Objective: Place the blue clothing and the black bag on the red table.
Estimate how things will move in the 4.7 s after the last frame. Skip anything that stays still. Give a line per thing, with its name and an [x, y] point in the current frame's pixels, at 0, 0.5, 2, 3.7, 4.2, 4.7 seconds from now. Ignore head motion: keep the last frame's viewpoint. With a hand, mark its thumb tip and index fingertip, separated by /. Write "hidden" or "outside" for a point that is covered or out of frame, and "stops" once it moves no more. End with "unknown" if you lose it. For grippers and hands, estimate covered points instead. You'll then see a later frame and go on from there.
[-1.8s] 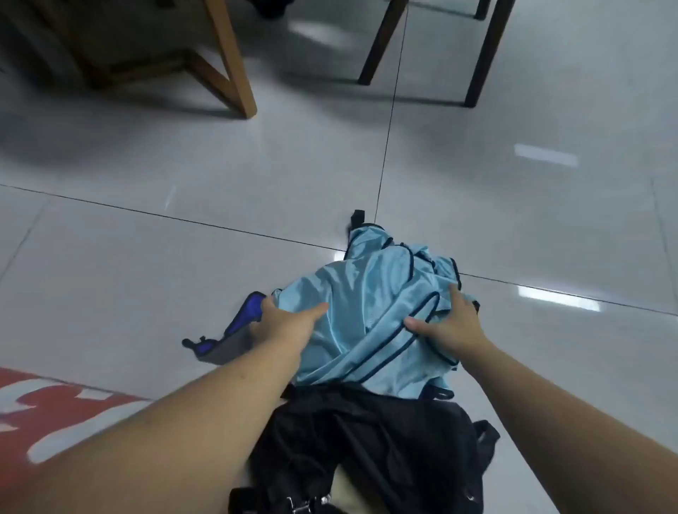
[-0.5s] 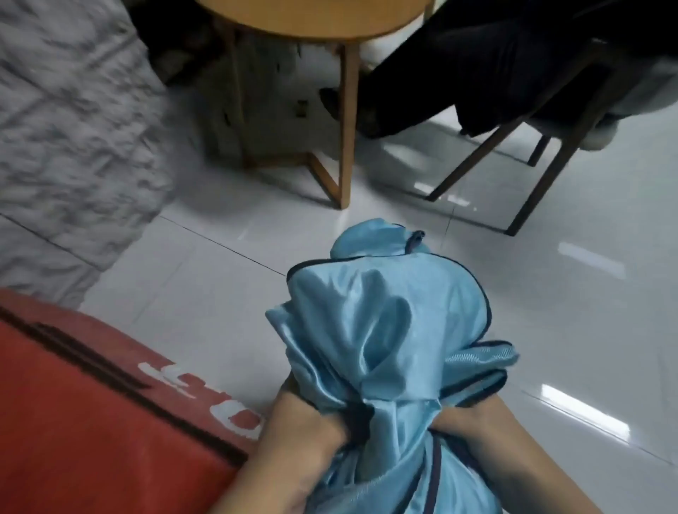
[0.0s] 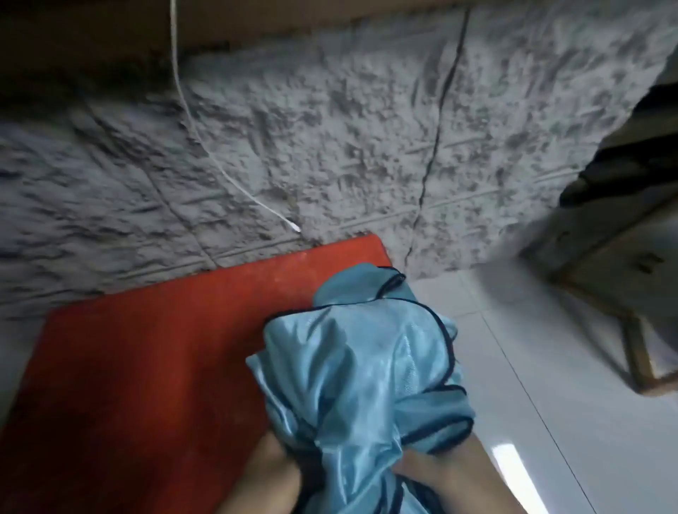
black bag with yellow lining: hidden hidden hidden outside [474, 504] [379, 289]
shaker bottle with gray and pink lid: hidden hidden hidden outside [411, 427] [170, 444]

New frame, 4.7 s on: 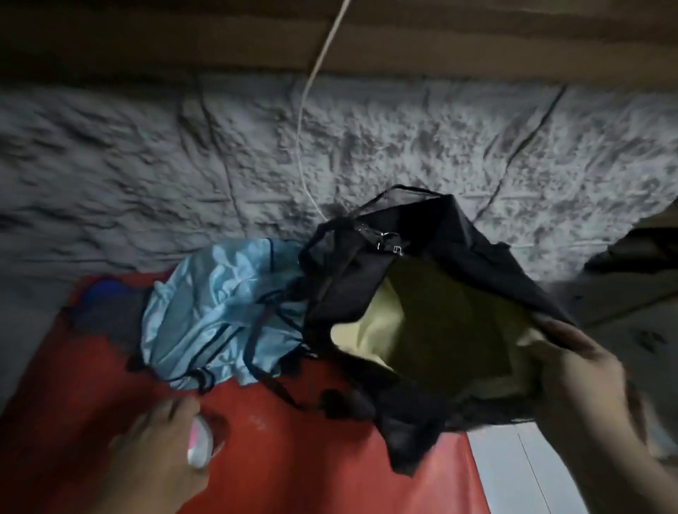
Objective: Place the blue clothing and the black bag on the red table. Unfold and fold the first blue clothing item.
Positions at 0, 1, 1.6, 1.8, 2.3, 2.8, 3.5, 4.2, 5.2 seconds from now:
light blue satin vest with black trim: hidden hidden hidden hidden hidden hidden hidden [167, 450] outside
black bag with yellow lining: [429, 323] [379, 305] [382, 317] stops
shaker bottle with gray and pink lid: [203, 440] [81, 366] [66, 369] stops
left hand: [212, 481]/[204, 413] [91, 377]/[56, 359] [119, 380]/[67, 340] outside/[184, 476] [217, 496]/[208, 454] outside/[208, 476] [206, 487]/[203, 443] [152, 507]/[163, 452] outside/[157, 509]
right hand: [513, 347]/[524, 321] [332, 378]/[361, 344] [284, 449]/[301, 394] [292, 483]/[297, 423] [274, 492]/[293, 445] outside/[273, 479] [244, 450]/[258, 413] outside outside/[284, 511]

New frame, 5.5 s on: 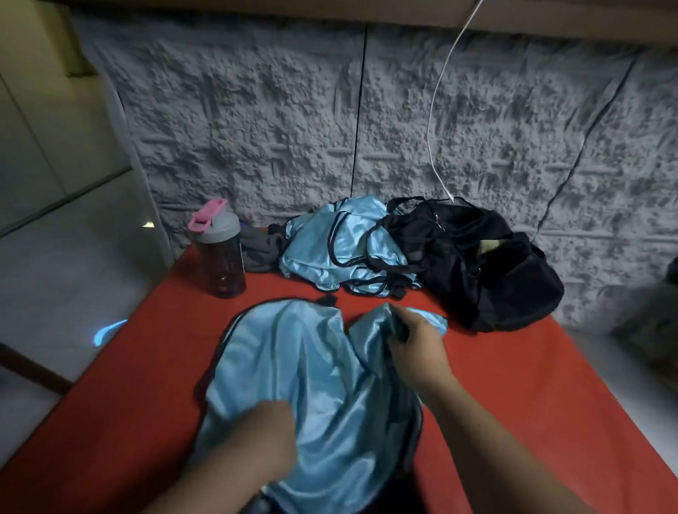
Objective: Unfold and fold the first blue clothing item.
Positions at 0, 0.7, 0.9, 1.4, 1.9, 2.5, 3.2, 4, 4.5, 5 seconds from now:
light blue satin vest with black trim: [312, 397] [356, 432] [360, 425] [357, 436] [325, 436] [320, 436] [323, 443] [323, 418] [327, 423] [327, 426]
left hand: [289, 443]/[282, 436] [313, 416]/[292, 402] [334, 359]/[315, 356] [324, 378]/[292, 382] [278, 366]/[265, 348] [260, 349]/[261, 342] [278, 335]/[269, 335] [275, 300]/[260, 268] [325, 304]/[311, 314] [322, 325]/[314, 299]
right hand: [393, 344]/[384, 321] [458, 362]/[463, 366] [442, 353]/[458, 342] [434, 348]/[442, 340] [354, 366]/[349, 358] [378, 364]/[388, 364] [361, 375]/[365, 377] [382, 299]/[381, 314] [341, 313]/[340, 312] [347, 311]/[345, 306]

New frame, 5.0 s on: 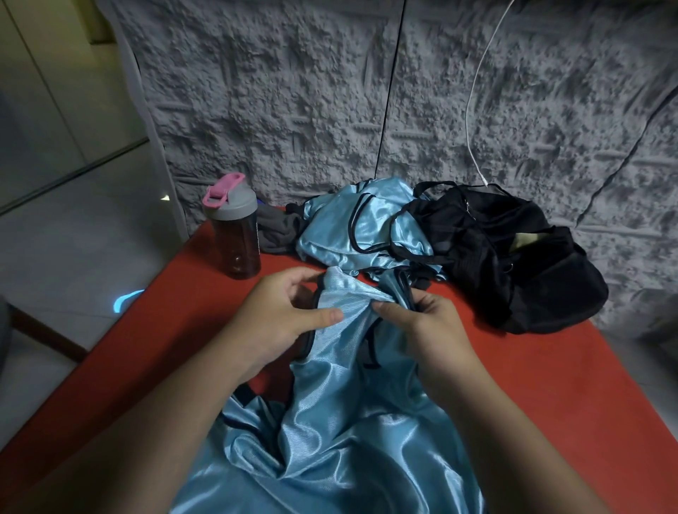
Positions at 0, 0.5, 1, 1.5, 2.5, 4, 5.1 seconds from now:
light blue satin vest with black trim: [344, 429] [347, 430] [347, 437] [373, 443] hidden [375, 347] [358, 412]
left hand: [344, 318]/[336, 289] [348, 309]/[328, 296] [335, 283]/[325, 298] [283, 183]/[288, 196] unknown
right hand: [372, 304]/[369, 299] [367, 315]/[360, 315] [376, 311]/[372, 310] [541, 173]/[524, 200] unknown

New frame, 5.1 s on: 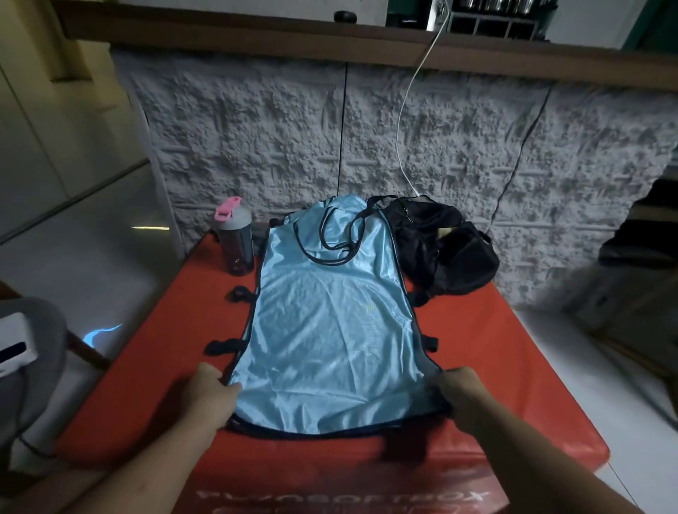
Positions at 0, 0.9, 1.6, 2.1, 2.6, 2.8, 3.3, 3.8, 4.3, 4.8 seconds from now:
light blue satin vest with black trim: [332, 339] [326, 341] [330, 337] [331, 338] [332, 328] [332, 322] [332, 318] [332, 316] [332, 312] [330, 310]
left hand: [238, 389]/[229, 387] [265, 410]/[255, 381] [312, 451]/[305, 404] [273, 407]/[274, 412] [278, 375]/[272, 384] [292, 388]/[270, 384] [247, 371]/[251, 370] [245, 362]/[229, 380] [241, 351]/[241, 357] [238, 350]/[240, 356]
right hand: [425, 393]/[428, 392] [372, 383]/[386, 383] [413, 386]/[416, 378] [437, 404]/[452, 401] [361, 437]/[377, 399] [396, 412]/[393, 407] [436, 385]/[422, 375] [431, 359]/[435, 379] [434, 363]/[437, 368] [430, 338]/[445, 360]

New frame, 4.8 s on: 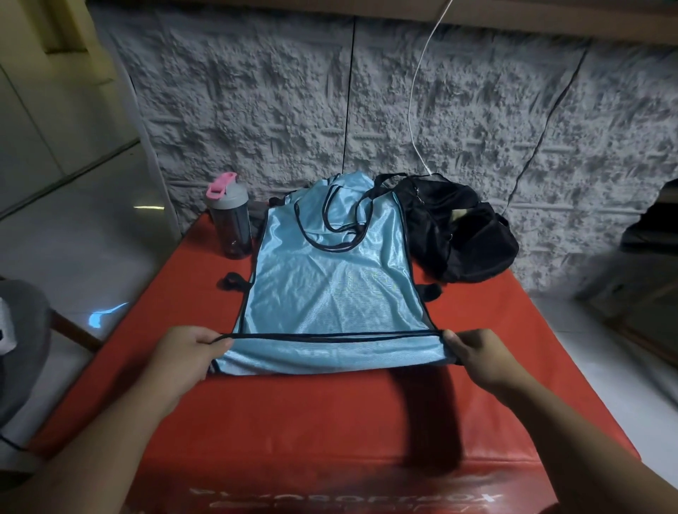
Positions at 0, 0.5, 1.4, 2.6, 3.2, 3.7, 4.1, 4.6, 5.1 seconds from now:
light blue satin vest with black trim: [334, 300] [334, 295] [332, 295] [332, 374] [324, 344] [325, 349] [330, 342] [330, 342] [330, 349]
left hand: [231, 343]/[232, 350] [228, 328]/[233, 330] [209, 347]/[219, 342] [181, 307]/[204, 313] [232, 282]/[255, 272] [253, 287]/[262, 274] [295, 319]/[280, 293] [300, 292]/[296, 271] [251, 286]/[264, 281]
right hand: [444, 332]/[462, 357] [442, 324]/[455, 343] [451, 347]/[449, 352] [467, 315]/[477, 332] [410, 281]/[409, 286] [404, 274]/[415, 278] [375, 331]/[395, 308] [367, 299]/[379, 280] [405, 289]/[405, 284]

